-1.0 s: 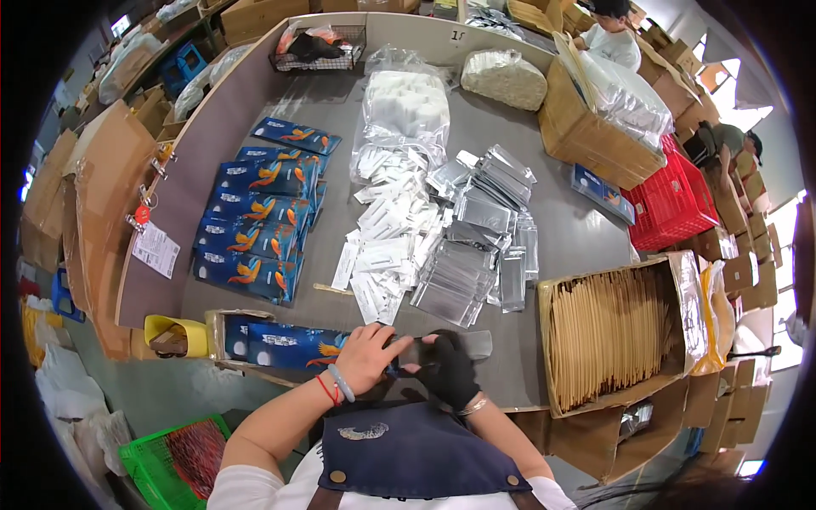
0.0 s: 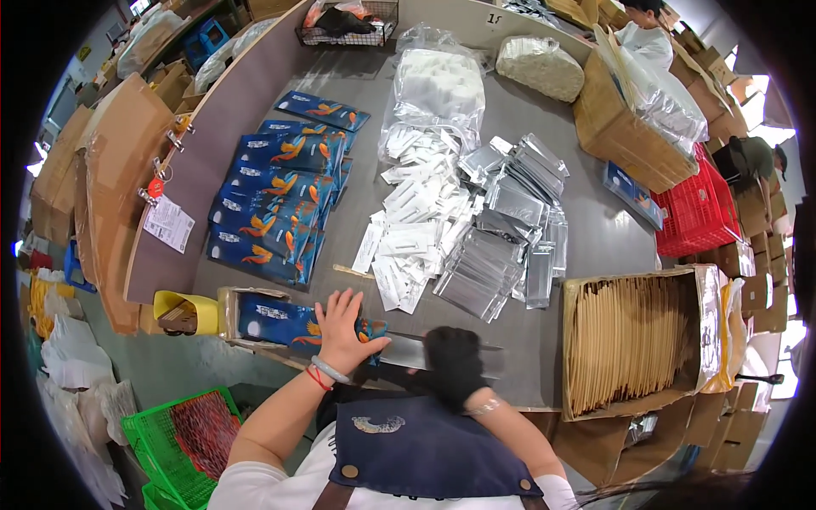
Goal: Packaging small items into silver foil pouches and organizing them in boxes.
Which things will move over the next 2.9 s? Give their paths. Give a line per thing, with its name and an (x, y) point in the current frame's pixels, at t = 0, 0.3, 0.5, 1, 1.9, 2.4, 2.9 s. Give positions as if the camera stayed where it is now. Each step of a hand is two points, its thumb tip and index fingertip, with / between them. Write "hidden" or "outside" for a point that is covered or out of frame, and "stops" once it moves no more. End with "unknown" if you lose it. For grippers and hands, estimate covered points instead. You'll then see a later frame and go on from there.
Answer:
blue printed pouch: (310, 326) (312, 328) (312, 328) (312, 328) (312, 328) (330, 333) (311, 314)
flat silver guide tray: (436, 354) (431, 351) (437, 352) (437, 352) (437, 352) (437, 352) (467, 350)
small white sachet: hidden hidden (399, 292) (416, 292) (424, 349) (416, 350) hidden
left hand: (384, 342)/(359, 299) (381, 305)/(390, 275) (381, 297)/(391, 286) (408, 312)/(407, 303) (411, 357)/(408, 336) (398, 369)/(410, 331) (379, 342)/(390, 331)
right hand: (411, 371)/(426, 337) (447, 348)/(461, 320) (567, 346)/(581, 335) (618, 360)/(626, 358) (502, 357)/(499, 341) (468, 351)/(471, 346) (449, 367)/(469, 335)

